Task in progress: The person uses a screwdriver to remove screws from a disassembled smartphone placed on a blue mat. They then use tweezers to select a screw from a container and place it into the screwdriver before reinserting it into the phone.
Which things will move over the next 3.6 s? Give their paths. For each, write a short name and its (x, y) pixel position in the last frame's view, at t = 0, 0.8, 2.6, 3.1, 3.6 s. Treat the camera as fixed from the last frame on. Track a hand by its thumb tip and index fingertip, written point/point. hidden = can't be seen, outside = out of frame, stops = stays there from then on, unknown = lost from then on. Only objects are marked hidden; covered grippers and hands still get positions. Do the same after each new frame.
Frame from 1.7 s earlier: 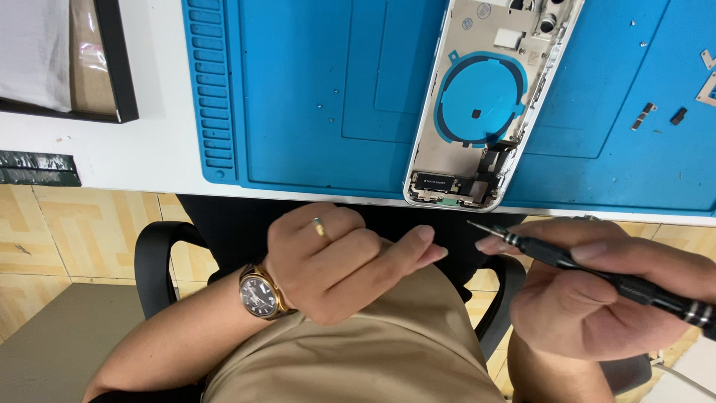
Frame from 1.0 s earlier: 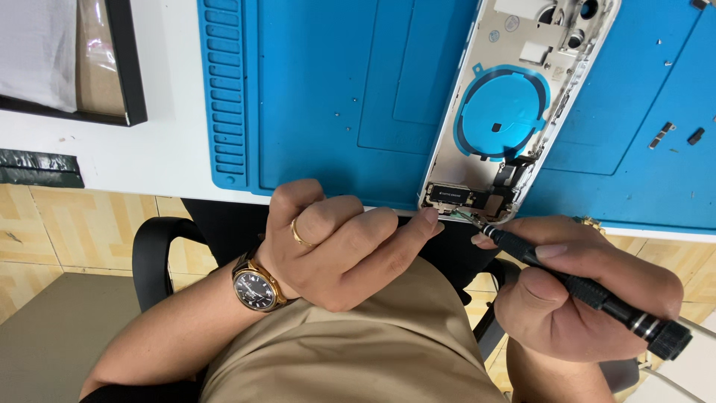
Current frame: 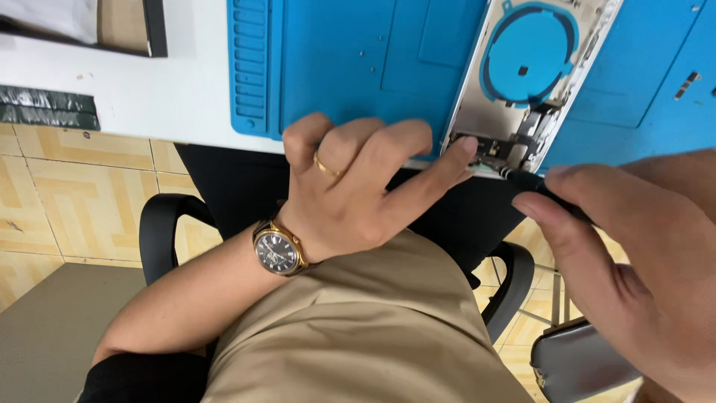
black precision screwdriver: (565, 201) (571, 158) hidden hidden (513, 154)
left hand: (472, 163)/(469, 147) (453, 171)/(451, 172) (409, 169)/(403, 155) (420, 154)/(411, 156) (392, 119)/(394, 150)
right hand: (527, 230)/(550, 178) (520, 164)/(540, 138) unknown

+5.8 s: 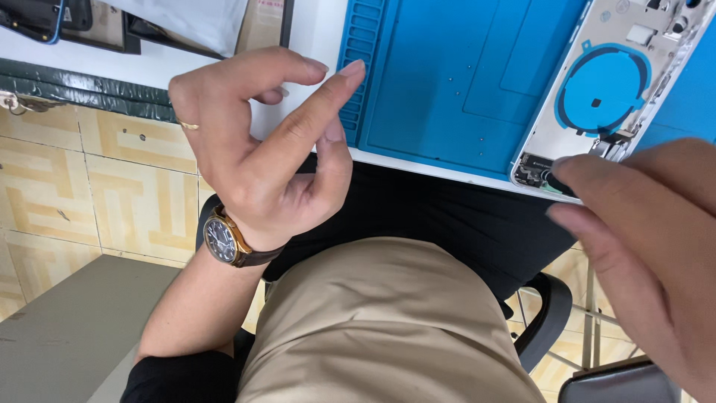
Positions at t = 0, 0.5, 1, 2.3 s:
black precision screwdriver: hidden hidden outside (689, 203)
left hand: (312, 121)/(359, 73) (341, 121)/(399, 79) (459, 130)/(518, 109) (492, 89)/(509, 59)

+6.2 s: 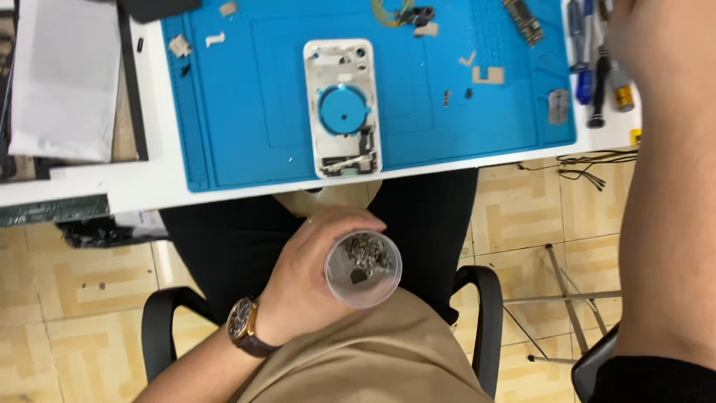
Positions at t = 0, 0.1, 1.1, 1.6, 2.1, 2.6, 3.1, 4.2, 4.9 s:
clear plastic cup of screws: (362, 268) (351, 268) (355, 280) (368, 289) (377, 298) (380, 291) (377, 299) (377, 295) (377, 314)
metal tweezers: hidden hidden hidden hidden hidden (470, 347) (464, 332) (486, 311) (488, 336)
left hand: (394, 286)/(381, 236) (386, 279)/(366, 230) (383, 276)/(353, 237) (400, 289)/(370, 245) (407, 296)/(380, 253) (400, 302)/(379, 243) (398, 314)/(379, 251) (402, 318)/(381, 252) (400, 331)/(383, 261)

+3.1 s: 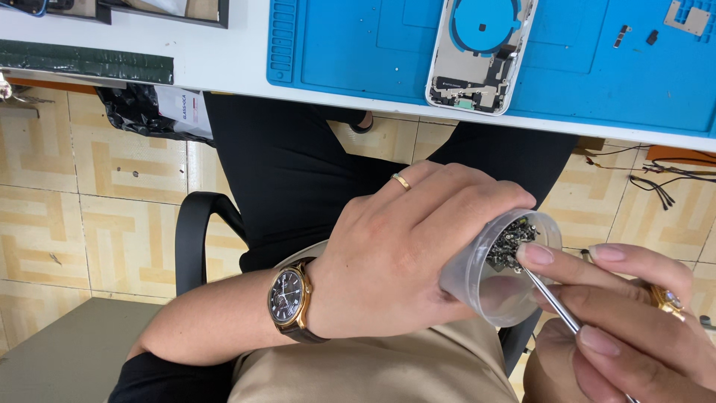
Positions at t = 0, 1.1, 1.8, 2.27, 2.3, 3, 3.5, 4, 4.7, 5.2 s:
clear plastic cup of screws: (503, 265) (497, 260) (504, 284) (503, 283) (502, 283) (504, 283) (506, 286) (503, 289) (502, 298) (498, 304)
metal tweezers: (576, 327) (629, 314) (616, 341) (616, 338) (618, 338) (620, 335) (622, 336) (619, 340) (629, 350) (607, 352)
left hand: (531, 291)/(522, 208) (523, 295)/(521, 210) (534, 312)/(529, 222) (531, 320)/(530, 224) (531, 321)/(531, 224) (534, 323)/(529, 225) (538, 321)/(527, 224) (537, 318)/(525, 223) (530, 310)/(528, 233) (532, 301)/(530, 239)
right hand: (583, 331)/(543, 290) (712, 385)/(665, 319) outside/(601, 350) outside/(594, 337) outside/(594, 336) outside/(614, 338) (707, 389)/(590, 330) (707, 395)/(587, 347) outside/(659, 370) (683, 394)/(635, 366)

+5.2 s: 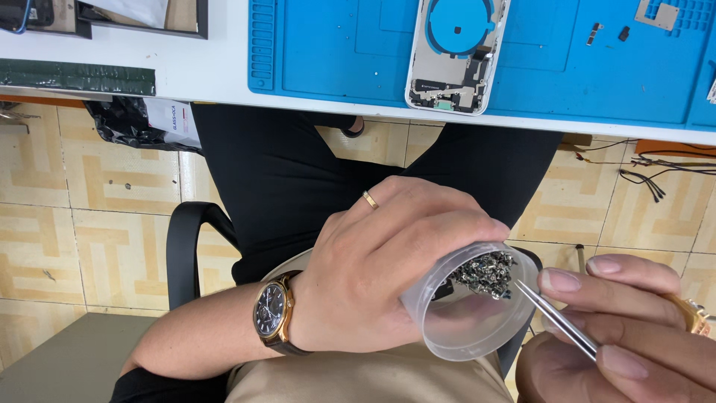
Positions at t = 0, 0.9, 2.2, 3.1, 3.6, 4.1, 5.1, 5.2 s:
clear plastic cup of screws: (472, 299) (468, 304) (461, 303) (458, 299) (459, 296) (450, 282) (457, 290) (456, 287)
metal tweezers: (583, 343) (557, 354) (520, 357) (482, 363) (493, 370) (507, 367) (508, 367) (534, 370)
left hand: (507, 295)/(499, 233) (504, 290)/(500, 255) (485, 265)/(496, 263) (486, 289)/(487, 245) (479, 277)/(490, 248) (490, 269)/(490, 266) (469, 260)/(482, 240) (487, 295)/(482, 234)
right hand: (654, 380)/(611, 355) (580, 354)/(565, 367) (528, 371)/(532, 361) (503, 379)/(494, 376) (509, 384)/(499, 386) (490, 386)/(504, 385) (490, 350)/(511, 386) (536, 366)/(535, 372)

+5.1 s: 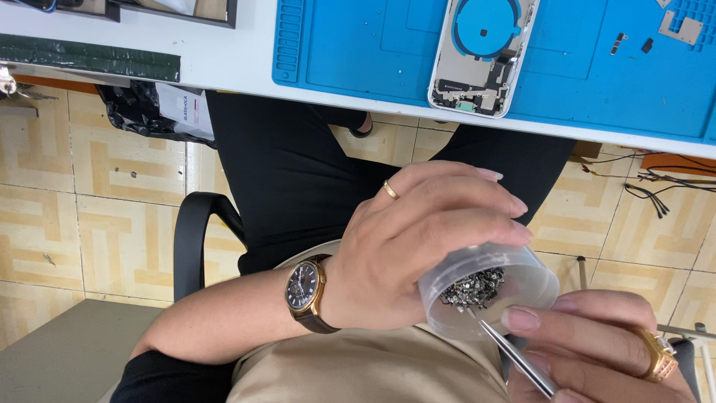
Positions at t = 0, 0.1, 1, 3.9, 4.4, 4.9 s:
clear plastic cup of screws: (487, 288) (486, 284) (488, 279) (490, 278) (497, 283) (503, 281)
metal tweezers: (528, 368) (555, 373) (563, 365) (596, 364) (555, 346) (551, 344)
left hand: (497, 258)/(517, 238) (515, 294)/(517, 232) (522, 316)/(517, 224) (528, 310)/(520, 219) (525, 311)/(528, 232) (524, 270)/(534, 236)
right hand: (510, 351)/(531, 388) (558, 368)/(555, 375) (578, 372)/(594, 373) (609, 385)/(651, 384) (587, 345)/(592, 372) (541, 322)/(578, 357)

